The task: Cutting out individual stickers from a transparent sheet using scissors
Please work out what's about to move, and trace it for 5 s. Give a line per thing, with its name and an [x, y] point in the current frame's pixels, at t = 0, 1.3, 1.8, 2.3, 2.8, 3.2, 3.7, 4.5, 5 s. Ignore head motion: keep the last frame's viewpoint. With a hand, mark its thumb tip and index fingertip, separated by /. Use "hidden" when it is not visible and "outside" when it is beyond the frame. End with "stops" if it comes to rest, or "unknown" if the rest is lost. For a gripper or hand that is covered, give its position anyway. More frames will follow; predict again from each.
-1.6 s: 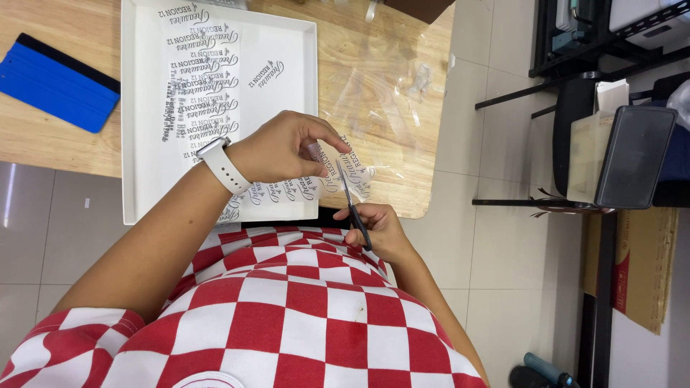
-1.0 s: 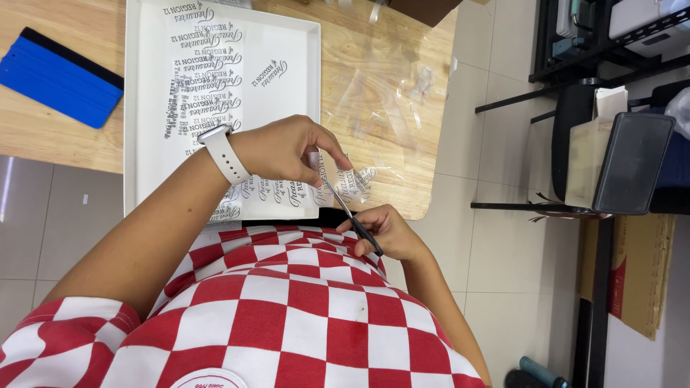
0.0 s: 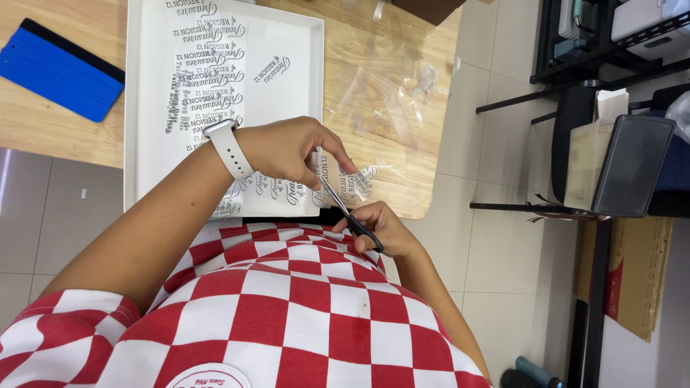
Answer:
black-handled scissors: [349, 216] [354, 208] [355, 211] [407, 198] [390, 179] [371, 217] [352, 211] [353, 213] [350, 219]
transparent printed sticker sheet: [289, 186] [303, 193] [304, 196] [294, 192] [287, 187] [289, 179] [296, 187] stops
left hand: [315, 187]/[348, 176] [330, 192]/[361, 173] [332, 195]/[362, 177] [325, 189]/[351, 169] [310, 176]/[332, 165] [315, 174]/[332, 163] [324, 181]/[347, 164] [322, 181]/[350, 165] [314, 189]/[347, 177]
right hand: [356, 247]/[340, 227] [335, 234]/[338, 210] [333, 237]/[340, 214] [372, 215]/[382, 204] [364, 194]/[376, 183] [363, 250]/[363, 232] [344, 238]/[339, 220] [343, 244]/[340, 225] [347, 255]/[341, 234]

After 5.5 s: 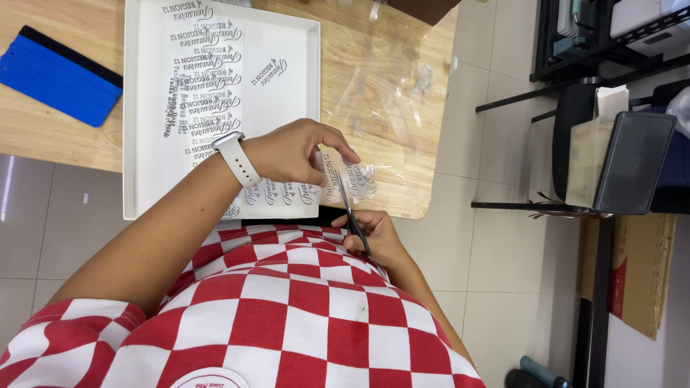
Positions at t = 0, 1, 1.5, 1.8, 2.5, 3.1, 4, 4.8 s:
black-handled scissors: [351, 216] [354, 213] [356, 212] [361, 213] [389, 174] [362, 210] [365, 197] [360, 202]
transparent printed sticker sheet: [295, 189] [303, 197] [304, 200] [303, 198] [301, 188] [303, 182] [319, 185] [311, 186]
left hand: [320, 184]/[350, 166] [328, 195]/[360, 174] [334, 200]/[363, 179] [334, 199]/[360, 178] [326, 183]/[342, 159] [326, 174]/[353, 159] [340, 170]/[365, 143] [335, 172]/[364, 147]
right hand: [342, 245]/[338, 225] [339, 240]/[341, 220] [334, 237]/[341, 219] [348, 238]/[353, 227] [355, 185]/[368, 176] [350, 240]/[344, 213] [352, 217]/[342, 197] [352, 232]/[343, 207]

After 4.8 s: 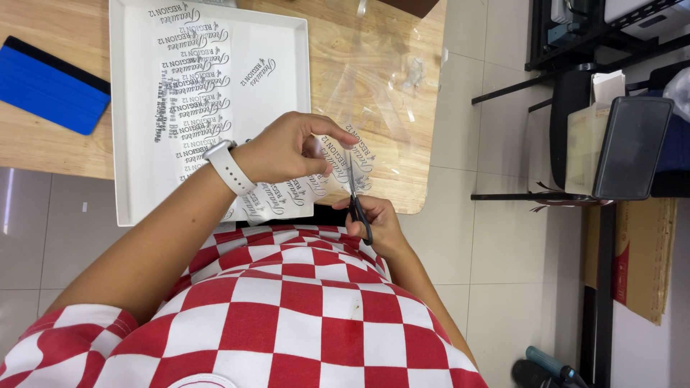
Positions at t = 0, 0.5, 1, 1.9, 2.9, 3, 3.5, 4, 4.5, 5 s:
black-handled scissors: [355, 199] [352, 206] [363, 193] [359, 194] [351, 216] [351, 217] [349, 209] [353, 210] [357, 210] [352, 204]
transparent printed sticker sheet: [303, 185] [295, 181] [320, 192] [314, 191] [290, 187] [290, 187] [296, 189] [298, 190] [303, 197] [302, 196]
left hand: [327, 170]/[354, 144] [317, 173]/[348, 155] [340, 176]/[359, 136] [339, 169]/[355, 134] [311, 189]/[349, 174] [314, 190]/[352, 176] [320, 187]/[353, 170] [326, 187]/[363, 168] [338, 194]/[374, 175] [338, 193]/[368, 168]
right hand: [347, 229]/[338, 205] [347, 237]/[338, 213] [366, 218]/[344, 205] [353, 218]/[342, 205] [358, 251]/[343, 229] [356, 250]/[342, 229] [348, 242]/[337, 220] [340, 242]/[341, 219] [337, 236]/[342, 213] [334, 228]/[339, 213]

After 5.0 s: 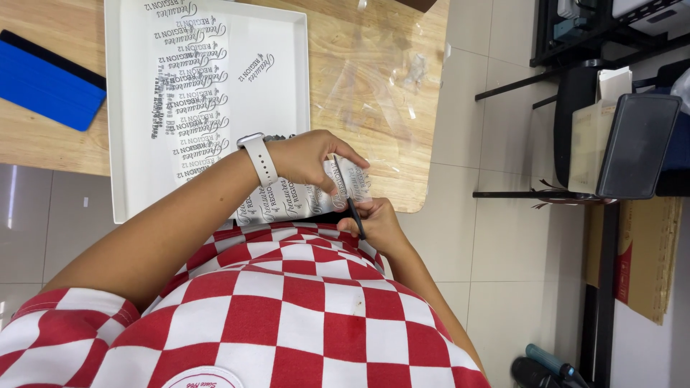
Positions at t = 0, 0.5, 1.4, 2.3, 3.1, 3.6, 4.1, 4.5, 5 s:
black-handled scissors: [351, 203] [346, 195] [349, 195] [351, 197] [349, 207] [365, 188] [364, 188] [361, 190] [357, 195]
transparent printed sticker sheet: [300, 194] [288, 189] [304, 180] [302, 175] [298, 180] [337, 186] [336, 186] [324, 185] [308, 178]
left hand: [336, 192]/[368, 167] [308, 185]/[324, 176] [321, 166]/[340, 142] [320, 162]/[345, 141] [321, 170]/[348, 157] [343, 166]/[351, 141] [343, 165]/[349, 138] [337, 168]/[351, 134] [325, 166]/[355, 137]
right hand: [332, 227]/[339, 212] [333, 206]/[333, 207] [334, 217]/[330, 202] [342, 225]/[335, 209] [347, 236]/[335, 219] [370, 201]/[344, 202] [354, 201]/[348, 203] [354, 208]/[348, 206] [351, 221]/[340, 209]

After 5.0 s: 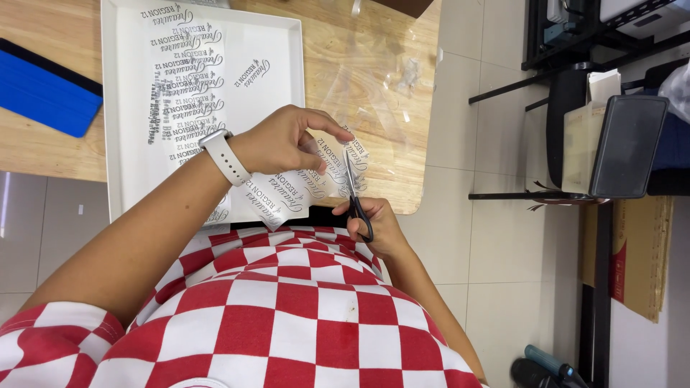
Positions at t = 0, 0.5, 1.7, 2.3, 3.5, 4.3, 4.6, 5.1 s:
black-handled scissors: [354, 197] [355, 201] [348, 202] stops
transparent printed sticker sheet: [304, 180] [303, 180] [299, 185] [292, 180] [297, 185] [302, 194] stops
left hand: [322, 169]/[350, 139] [321, 176]/[354, 148] [312, 178]/[344, 156] [302, 179]/[344, 163] [310, 183]/[346, 161] [322, 194]/[358, 171] stops
right hand: [348, 223]/[337, 211] [360, 230]/[334, 218] [344, 223]/[330, 219] [345, 240]/[333, 228] [335, 236]/[337, 216] stops

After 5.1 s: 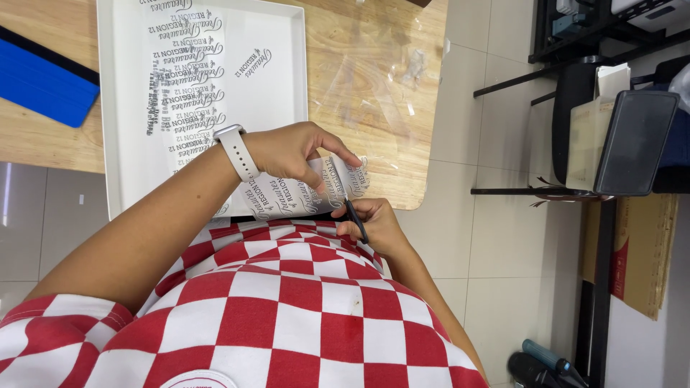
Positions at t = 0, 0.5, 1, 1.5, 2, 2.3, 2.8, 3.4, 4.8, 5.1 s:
black-handled scissors: [348, 203] [348, 204] [345, 208] [358, 193] [372, 170] [352, 202] [344, 193] [335, 203] [351, 192] [350, 192]
transparent printed sticker sheet: [301, 191] [303, 195] [291, 193] [287, 192] [316, 181] [300, 169] [311, 174] [294, 173] [328, 181] [327, 180]
left hand: [320, 192]/[355, 167] [318, 198]/[355, 173] [318, 188]/[346, 161] [306, 184]/[334, 158] [314, 186]/[339, 132] [303, 168]/[324, 137] [315, 172]/[333, 139] [293, 175]/[325, 151] [333, 176]/[345, 144] [329, 171]/[339, 141]
right hand: [332, 231]/[336, 215] [330, 232]/[333, 216] [336, 235]/[339, 225] [340, 211]/[339, 202] [345, 175]/[351, 183] [333, 224]/[330, 211] [323, 212]/[324, 201] [328, 233]/[326, 215] [344, 202]/[336, 210] [345, 203]/[336, 211]

